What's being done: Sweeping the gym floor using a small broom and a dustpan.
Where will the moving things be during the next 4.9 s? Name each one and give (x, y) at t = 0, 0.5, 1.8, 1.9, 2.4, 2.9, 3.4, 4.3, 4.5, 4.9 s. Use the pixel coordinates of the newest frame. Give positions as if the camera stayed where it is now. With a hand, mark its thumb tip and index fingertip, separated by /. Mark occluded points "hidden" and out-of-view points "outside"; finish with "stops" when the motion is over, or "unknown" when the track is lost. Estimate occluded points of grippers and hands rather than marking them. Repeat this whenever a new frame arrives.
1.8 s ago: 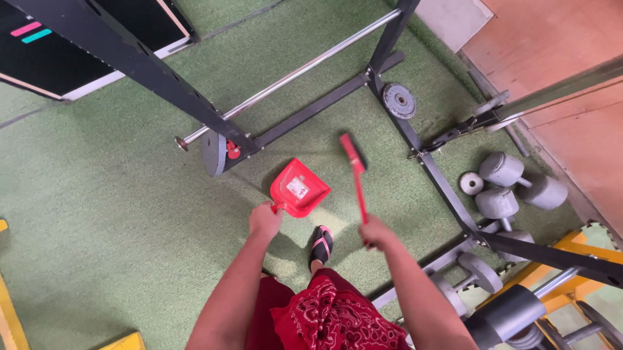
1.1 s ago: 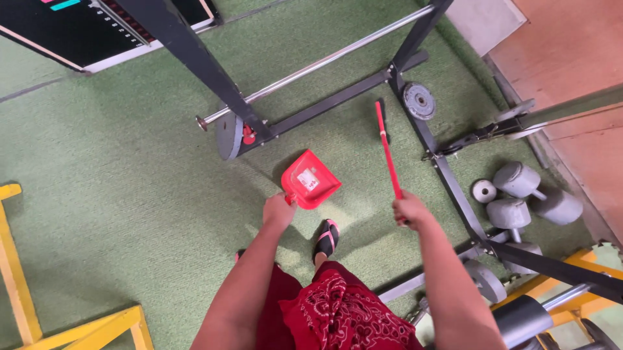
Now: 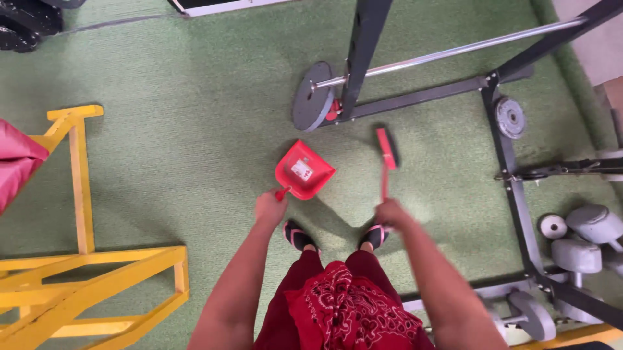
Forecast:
red long-handled dustpan: (304, 170) (275, 175) (199, 124) (200, 126) (202, 124) (194, 126) (172, 134) (167, 141) (156, 141) (158, 141)
small red broom: (386, 173) (308, 189) (223, 118) (223, 111) (255, 87) (221, 78) (238, 111) (190, 140) (170, 128) (222, 123)
left hand: (284, 197)/(281, 188) (240, 199)/(241, 193) (192, 143)/(187, 144) (190, 146)/(185, 147) (193, 150)/(188, 149) (175, 164)/(171, 161) (163, 157)/(163, 157) (151, 157)/(149, 157) (138, 151)/(139, 149) (149, 152)/(148, 153)
right hand: (382, 216)/(384, 214) (335, 242)/(331, 238) (262, 135)/(260, 137) (269, 118)/(267, 121) (276, 120)/(274, 121) (274, 81)/(273, 83) (259, 144)/(259, 143) (210, 169)/(209, 166) (214, 153)/(217, 150) (231, 162)/(232, 160)

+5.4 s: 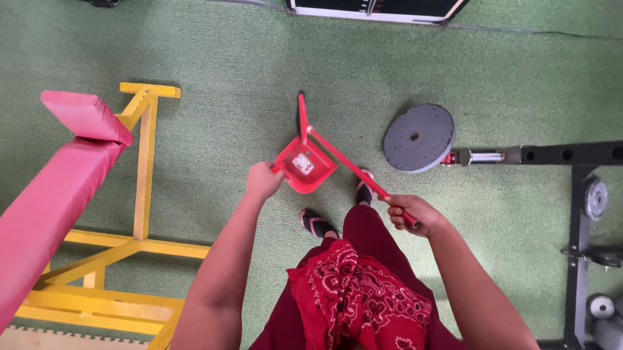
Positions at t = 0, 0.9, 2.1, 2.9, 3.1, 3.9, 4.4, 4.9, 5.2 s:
red long-handled dustpan: (305, 165) (346, 65) (343, 25) outside (315, 1) outside outside (474, 3) (479, 5)
small red broom: (340, 157) (473, 50) (384, 62) (355, 25) (322, 18) (331, 17) (444, 21) (532, 75) (463, 46)
left hand: (282, 171)/(279, 168) (327, 86)/(321, 81) (323, 30)/(314, 30) (288, 10)/(284, 7) (286, 5)/(282, 3) outside outside (444, 5)/(443, 0) (461, 3)/outside
right hand: (389, 199)/(382, 199) (466, 86)/(466, 88) (369, 110)/(371, 113) (339, 66)/(341, 70) (326, 68)/(326, 63) (337, 65)/(338, 61) (446, 64)/(440, 67) (482, 115)/(481, 114) (440, 89)/(440, 86)

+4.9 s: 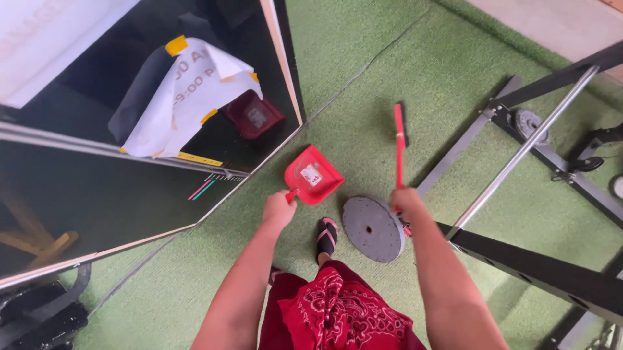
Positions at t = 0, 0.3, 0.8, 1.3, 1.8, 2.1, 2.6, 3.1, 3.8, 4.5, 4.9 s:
red long-handled dustpan: (312, 176) (316, 172) (343, 165) (364, 176) (351, 177) (349, 172) (358, 151) (355, 139) (354, 135) (360, 119) (371, 74)
small red broom: (400, 152) (335, 192) (374, 190) (368, 205) (347, 210) (352, 202) (389, 183) (395, 167) (428, 159) (398, 136) (413, 106)
left hand: (294, 201)/(291, 195) (304, 187)/(298, 183) (320, 175)/(316, 164) (333, 165)/(337, 159) (322, 161)/(326, 155) (320, 152)/(324, 147) (328, 143)/(330, 136) (337, 147)/(333, 143) (338, 145)/(335, 137) (331, 126)/(328, 118) (341, 97)/(338, 90)
right hand: (398, 210)/(397, 210) (353, 246)/(349, 234) (380, 236)/(378, 236) (351, 248)/(349, 241) (319, 246)/(317, 243) (325, 238)/(322, 236) (383, 222)/(379, 224) (365, 204)/(367, 203) (409, 200)/(408, 200) (406, 187)/(405, 181) (411, 143)/(415, 148)

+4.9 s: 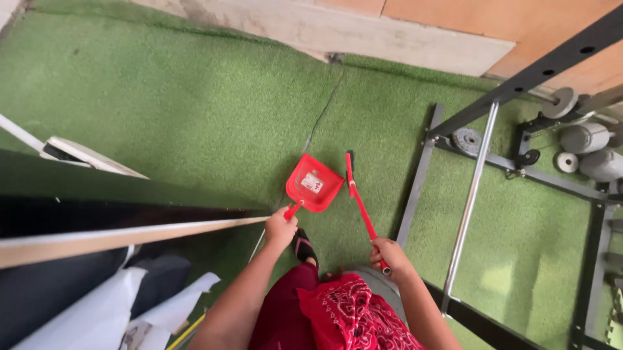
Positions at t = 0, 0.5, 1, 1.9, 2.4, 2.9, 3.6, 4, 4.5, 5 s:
red long-handled dustpan: (313, 184) (286, 164) (287, 165) (285, 156) (273, 148) (244, 138) (220, 129) (211, 129) stops
small red broom: (360, 205) (332, 178) (325, 144) (315, 149) (318, 113) (284, 106) (246, 62) (227, 69) (222, 58) (218, 75)
left hand: (294, 216)/(289, 206) (279, 197)/(276, 189) (281, 194)/(276, 190) (293, 173)/(285, 178) (270, 168)/(263, 171) (250, 151)/(243, 155) (228, 152)/(224, 158) (229, 139)/(225, 149) (224, 132)/(224, 144) (225, 133)/(224, 143)
right hand: (372, 240)/(377, 245) (353, 211)/(356, 213) (356, 162)/(358, 164) (354, 164)/(343, 161) (370, 97)/(359, 102) (314, 126)/(312, 127) (281, 48)/(280, 51) (260, 75)/(262, 75) (252, 19)/(249, 29) (254, 75)/(253, 72)

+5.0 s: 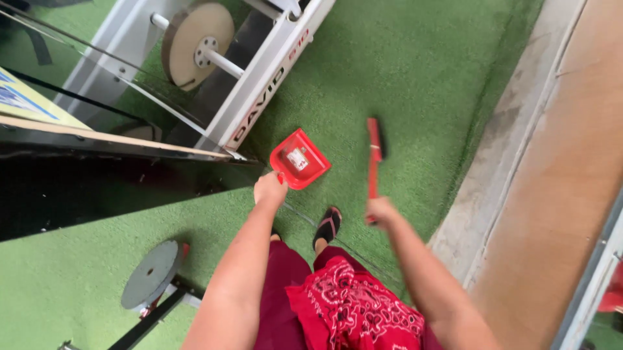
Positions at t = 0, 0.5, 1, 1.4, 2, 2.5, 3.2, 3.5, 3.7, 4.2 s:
red long-handled dustpan: (299, 159) (293, 159) (271, 131) (268, 127) (273, 122) (294, 122) (293, 124) (288, 126) (289, 126) (291, 133)
small red broom: (374, 168) (345, 184) (415, 136) (303, 148) (367, 98) (387, 17) (339, 93) (352, 31) (325, 78) (333, 117)
left hand: (286, 181)/(279, 175) (271, 182)/(268, 173) (255, 155)/(250, 149) (256, 141)/(252, 141) (259, 154)/(256, 152) (285, 156)/(280, 156) (289, 152)/(283, 155) (290, 153)/(286, 156) (291, 151)/(285, 155) (292, 158)/(289, 161)
right hand: (368, 209)/(371, 209) (386, 222)/(378, 213) (405, 154)/(411, 155) (302, 194)/(303, 185) (393, 123)/(395, 124) (405, 49)/(408, 46) (399, 93)/(391, 94) (379, 59)/(381, 58) (352, 111)/(354, 109) (387, 128)/(381, 126)

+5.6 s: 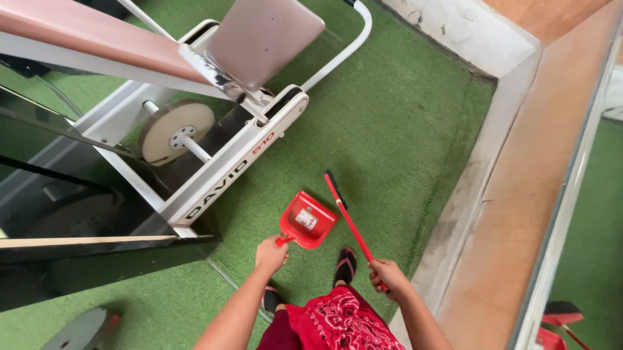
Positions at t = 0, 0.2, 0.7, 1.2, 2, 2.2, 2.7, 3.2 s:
red long-handled dustpan: (308, 221) (326, 210) (346, 201) (347, 199) (315, 159) (311, 158) (333, 134) (360, 109)
small red broom: (349, 222) (382, 208) (429, 196) (378, 215) (329, 190) (322, 185) (389, 140) (462, 89)
left hand: (285, 245)/(285, 240) (305, 235)/(304, 231) (329, 218)/(325, 216) (330, 211)/(323, 208) (302, 169)/(296, 169) (294, 163)/(290, 160) (306, 148)/(303, 147) (339, 124)/(332, 123)
right hand: (370, 265)/(369, 266) (409, 244)/(411, 248) (420, 230)/(423, 232) (407, 254)/(399, 248) (329, 226)/(327, 225) (327, 221)/(324, 216) (400, 171)/(400, 169) (464, 113)/(467, 114)

